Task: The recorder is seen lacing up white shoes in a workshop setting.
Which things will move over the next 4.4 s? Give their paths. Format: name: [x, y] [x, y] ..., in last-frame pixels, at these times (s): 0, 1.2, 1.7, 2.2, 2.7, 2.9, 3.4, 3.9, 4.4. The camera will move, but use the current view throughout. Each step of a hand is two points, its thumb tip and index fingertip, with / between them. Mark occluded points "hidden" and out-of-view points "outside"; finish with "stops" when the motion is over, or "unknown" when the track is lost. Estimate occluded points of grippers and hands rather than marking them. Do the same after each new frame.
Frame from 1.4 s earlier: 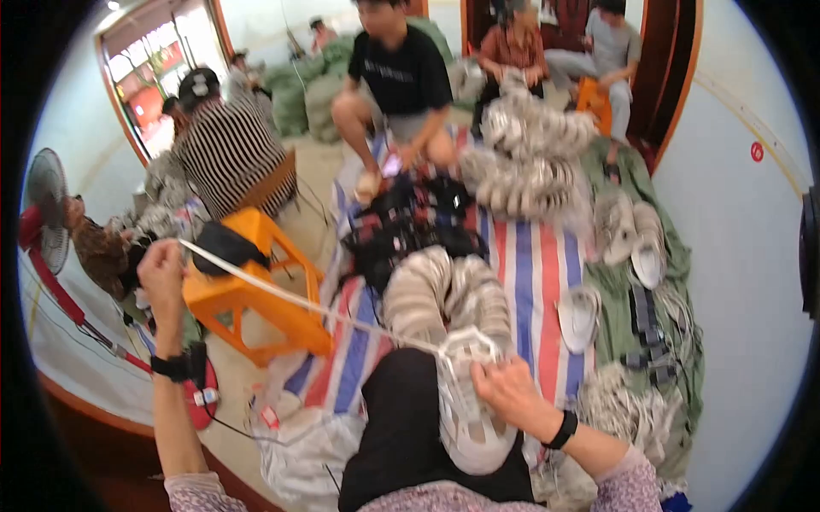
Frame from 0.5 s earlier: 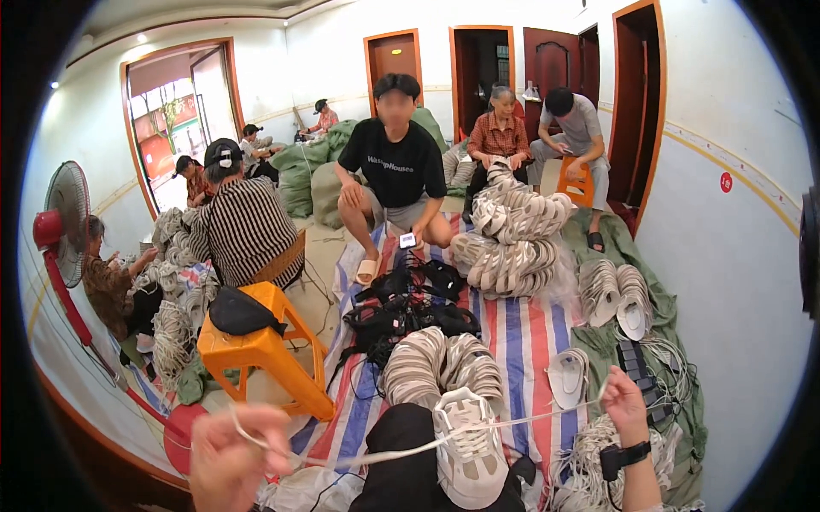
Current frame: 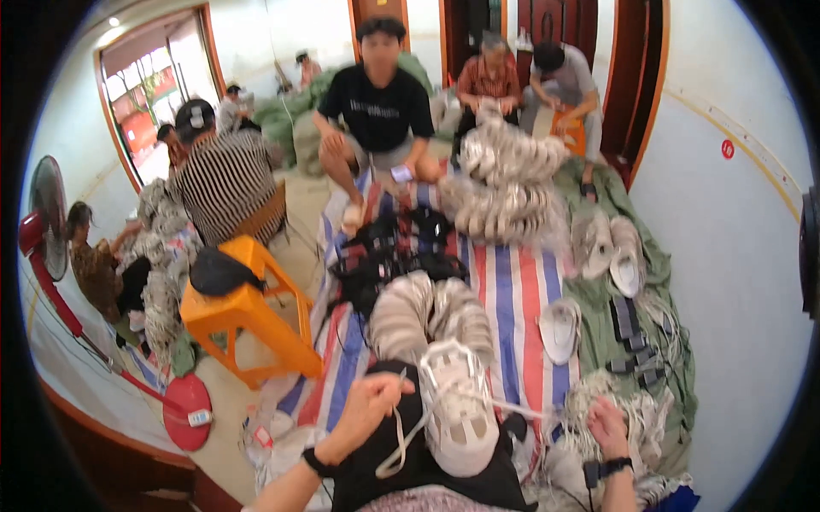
white and beige shoe uppers: [457, 407] [459, 394] [463, 389] [461, 403] [460, 398] [462, 403] [462, 408] [461, 387] [471, 387]
left hand: [397, 385]/[407, 395] [424, 388]/[420, 400] [428, 379]/[417, 388] [431, 388]/[422, 395] [425, 381]/[419, 395] [430, 384]/[427, 395] [423, 391]/[420, 395] [427, 384]/[428, 375] [446, 376]/[443, 375]
right hand: [596, 407]/[595, 398] [524, 379]/[521, 375] [487, 368]/[482, 368] [481, 374]/[479, 374] [475, 358]/[474, 353] [448, 380]/[446, 378] [441, 390]/[441, 386] [526, 294]/[524, 289] [515, 295]/[506, 300]

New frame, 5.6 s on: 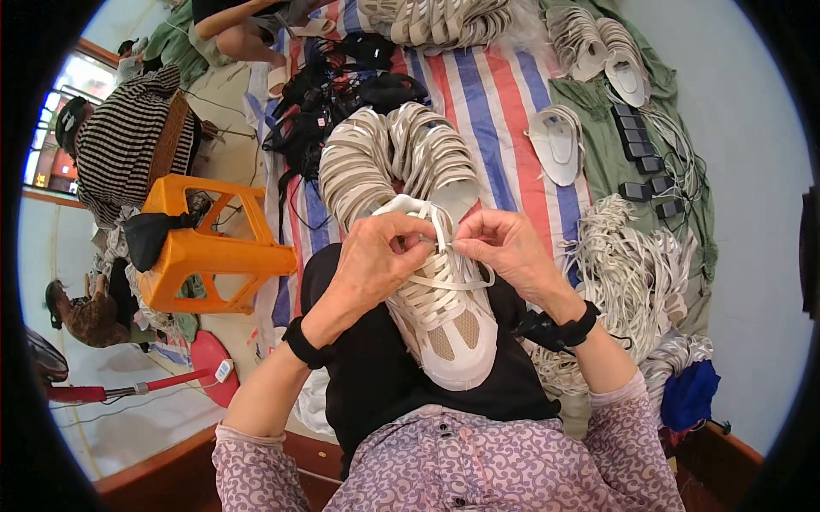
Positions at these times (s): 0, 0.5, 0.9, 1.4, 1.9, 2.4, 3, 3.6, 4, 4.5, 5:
white and beige shoe uppers: [439, 294] [435, 298] [422, 297] [417, 296] [410, 296] [413, 296] [416, 302] [394, 316] [394, 316] [424, 299] [429, 296]
white shoelace: [437, 282] [427, 288] [412, 280] [416, 270] [410, 263] [406, 259] [376, 243] [366, 262] [376, 307] [429, 270] [434, 269]
left hand: [427, 247]/[428, 236] [423, 245]/[421, 240] [378, 220]/[381, 219] [332, 248]/[337, 247] [280, 240]/[283, 236] [199, 270]/[200, 269] [174, 230]/[180, 223] [150, 237]/[160, 211] [228, 501]/[243, 497] [359, 280]/[369, 280] [369, 276]/[372, 283]
right hand: [456, 247]/[457, 245] [453, 266]/[458, 250] [434, 264]/[433, 260] [427, 241]/[451, 256] [447, 266]/[449, 268] [439, 238]/[438, 233] [422, 242]/[415, 239] [401, 239]/[395, 238] [588, 186]/[578, 185] [652, 192]/[651, 194] [624, 194]/[622, 193]

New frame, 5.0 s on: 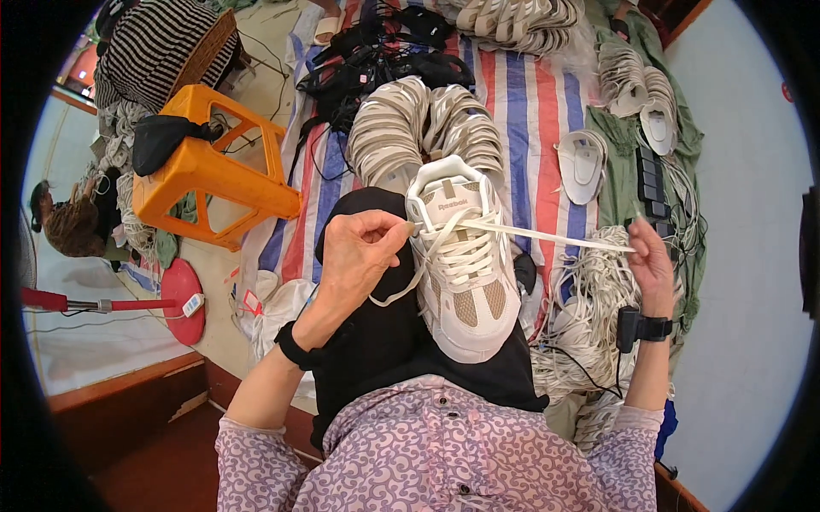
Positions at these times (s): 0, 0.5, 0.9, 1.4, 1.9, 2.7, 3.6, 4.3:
left hand: [407, 226]/[405, 235] [411, 224]/[404, 230] [412, 224]/[405, 227] [410, 226]/[408, 235] [404, 213]/[400, 212] [434, 223]/[428, 230] [466, 202]/[470, 194] [449, 182]/[445, 179]
right hand: [640, 222]/[638, 221] [514, 206]/[512, 209] [500, 199]/[502, 204] [464, 201]/[464, 193] [515, 130]/[516, 126] [559, 109]/[544, 112] [494, 208]/[493, 207] [491, 221]/[494, 214]

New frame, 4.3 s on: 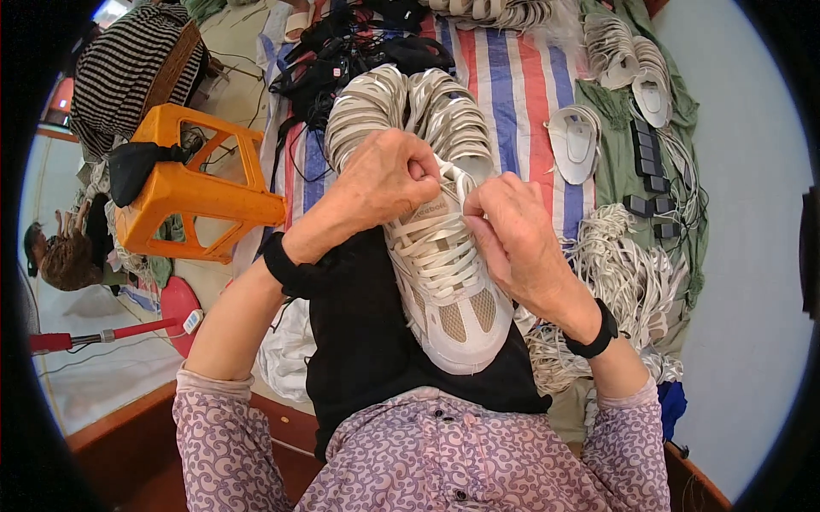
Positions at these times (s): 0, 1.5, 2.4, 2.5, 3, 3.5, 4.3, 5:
white and beige shoe uppers: [447, 266] [447, 266] [436, 252] [440, 256] [458, 269] [582, 295] [573, 160] [566, 151]
white shoelace: [436, 247] [437, 241] [402, 186] [406, 189] [428, 225] [524, 251] hidden hidden
left hand: [426, 183]/[423, 178] [358, 195]/[366, 189] [377, 125]/[390, 126] [384, 130]/[397, 132] [420, 192]/[391, 192] [561, 214]/[568, 199] [287, 180]/[291, 186] [301, 214]/[309, 214]
right hand: [476, 224]/[477, 217] [503, 265]/[497, 244] [501, 277]/[499, 251] [501, 275]/[500, 251] [503, 277]/[500, 251] [562, 256]/[542, 241] [599, 153]/[599, 154] [582, 160]/[597, 146]

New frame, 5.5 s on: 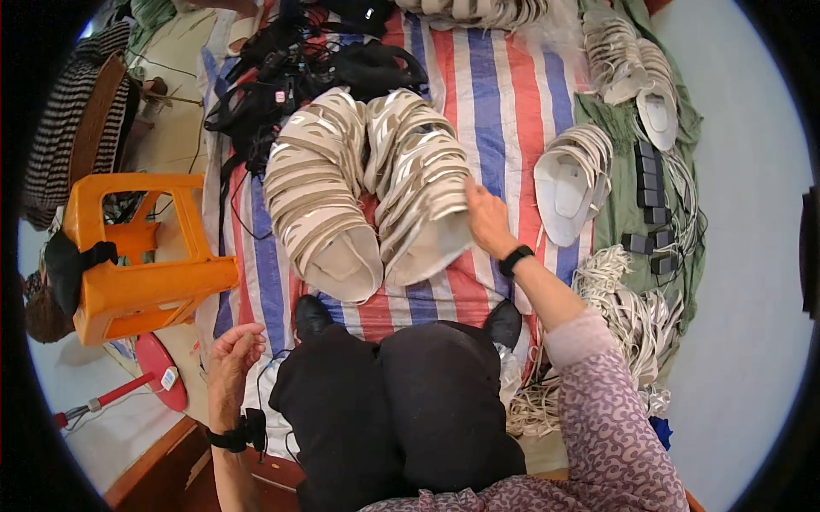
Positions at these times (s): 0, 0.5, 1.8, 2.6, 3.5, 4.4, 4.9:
white and beige shoe uppers: [428, 241] [575, 234] [457, 453] [448, 447] [444, 438] stops
white shoelace: hidden hidden hidden hidden [596, 361] outside [466, 430]
left hand: [250, 331]/[259, 327] [170, 373]/[180, 348] [409, 425]/[426, 373] [363, 422]/[384, 395] [294, 432]/[303, 418] [173, 470]/[191, 468] [159, 366]/[163, 367]
right hand: [476, 206]/[472, 183] [541, 248]/[551, 221] [490, 400]/[471, 368] [468, 391]/[452, 349] [590, 361]/[592, 364] [658, 510]/outside [734, 451]/[749, 436]

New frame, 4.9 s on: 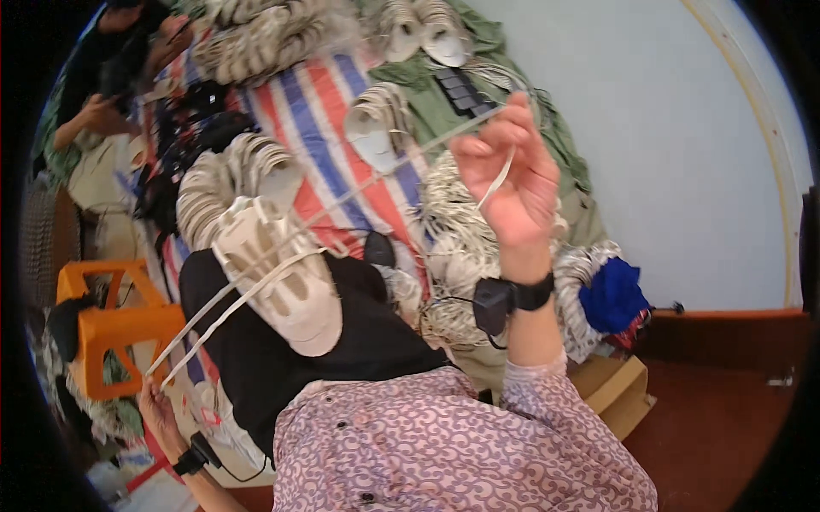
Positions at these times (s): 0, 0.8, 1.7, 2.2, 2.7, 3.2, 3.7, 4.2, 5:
white shoelace: [275, 250] [277, 282] [272, 285] [287, 286] [259, 319] [235, 349] [241, 358] [269, 375] [251, 367]
left hand: [143, 376]/[146, 376] [419, 295]/[406, 267] [399, 293]/[397, 274] [266, 271]/[278, 257] [185, 366]/[201, 388] [99, 414]/[104, 410] [97, 432]/[95, 420] [242, 364]/[241, 363] [160, 361]/[177, 388]
right hand: [533, 119]/[526, 93] [354, 63]/[337, 62] [328, 120]/[314, 129] [287, 264]/[293, 285] [422, 200]/[419, 208] [462, 222]/[464, 223] [390, 229]/[390, 229] [241, 341]/[246, 353] [330, 327]/[335, 335]

